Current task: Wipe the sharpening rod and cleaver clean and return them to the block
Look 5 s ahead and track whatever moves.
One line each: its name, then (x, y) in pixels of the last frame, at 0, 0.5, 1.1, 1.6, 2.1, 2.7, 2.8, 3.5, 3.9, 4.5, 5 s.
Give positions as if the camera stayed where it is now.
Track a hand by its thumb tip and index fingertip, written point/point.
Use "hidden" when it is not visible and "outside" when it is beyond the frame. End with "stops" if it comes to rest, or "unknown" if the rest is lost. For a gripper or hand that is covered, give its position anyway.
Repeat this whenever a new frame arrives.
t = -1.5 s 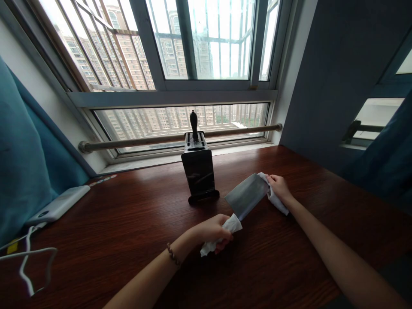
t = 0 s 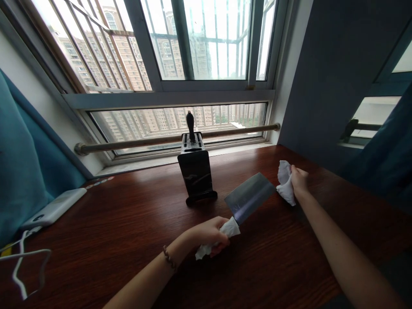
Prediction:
cleaver with white-wrapped handle: (242, 205) (247, 210) (246, 205) (237, 201) (244, 199) (241, 204) (241, 205) (236, 212) (240, 211) stops
white and black wiping cloth: (286, 184) (268, 177) (274, 178) (271, 182) (268, 186) (279, 176) (283, 172) (246, 200) (263, 203) (261, 221) (268, 202)
left hand: (228, 247)/(233, 237) (227, 251)/(235, 243) (229, 248)/(234, 239) (229, 239)/(229, 228) (213, 218)/(220, 211) (208, 210)/(213, 209) stops
right hand: (289, 165)/(289, 173) (270, 170)/(266, 175) (276, 169)/(273, 170) unknown

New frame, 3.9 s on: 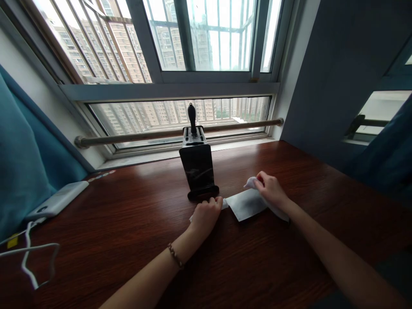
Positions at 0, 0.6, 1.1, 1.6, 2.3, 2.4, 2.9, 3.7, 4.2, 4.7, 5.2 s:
white and black wiping cloth: (265, 197) (263, 216) (270, 197) (255, 216) (280, 207) (283, 205) (286, 203) (249, 212) (254, 217) (278, 207) (285, 200)
right hand: (255, 181)/(257, 183) (252, 192)/(252, 192) (263, 178)/(264, 179) (243, 212)/(245, 208) (268, 203)/(267, 200) (272, 200)/(272, 197) (278, 198)/(277, 195) (238, 208)/(243, 206) (244, 221)/(249, 213) (265, 207)/(266, 202) (278, 194)/(277, 193)

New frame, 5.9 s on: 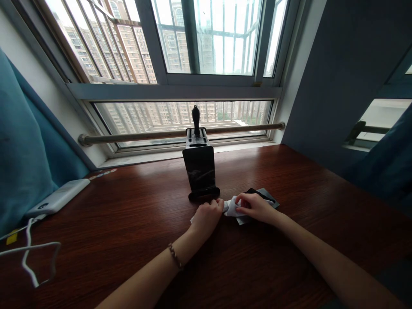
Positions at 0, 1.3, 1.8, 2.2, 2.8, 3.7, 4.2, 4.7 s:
cleaver with white-wrapped handle: (243, 210) (242, 212) (244, 207) (240, 204) (244, 207) (239, 190) (222, 211) (180, 211)
white and black wiping cloth: (245, 207) (247, 202) (282, 196) (247, 219) (280, 212) (288, 188) stops
left hand: (214, 207)/(217, 204) (215, 206)/(218, 205) (213, 206)/(217, 204) (214, 206)/(217, 204) (214, 207)/(217, 204) (205, 189)/(208, 184) (181, 182)/(190, 183) (152, 160)/(145, 167)
right hand: (237, 210)/(237, 205) (239, 208)/(230, 202) (271, 190)/(268, 189) (243, 222)/(242, 216) (271, 215)/(267, 210) (278, 174)/(269, 179) (285, 192)/(259, 200) unknown

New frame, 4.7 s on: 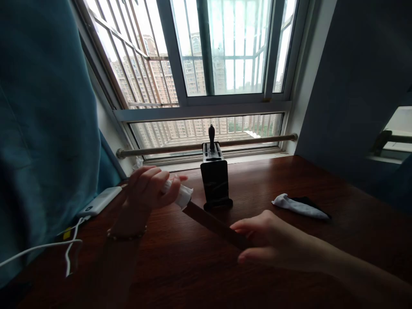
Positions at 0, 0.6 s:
cleaver with white-wrapped handle: (203, 218) (198, 151)
left hand: (181, 175)/(179, 181) (170, 109)/(161, 97)

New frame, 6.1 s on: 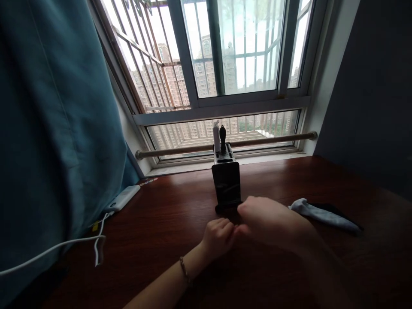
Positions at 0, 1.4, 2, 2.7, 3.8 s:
cleaver with white-wrapped handle: (217, 137) (250, 133) (318, 129) stops
white and black wiping cloth: (324, 215) (324, 215) (324, 215) (322, 220) (300, 213)
black knife block: (227, 179) (258, 170) (317, 170) (322, 170) (322, 170)
left hand: (235, 229)/(233, 236) (228, 221)/(229, 214) (229, 222)/(229, 215) (229, 222)/(228, 217) (228, 223)/(228, 219)
right hand: (242, 231)/(247, 230) (280, 193)/(278, 191) (338, 200)/(338, 198) (317, 211)/(304, 202) (276, 208)/(280, 198)

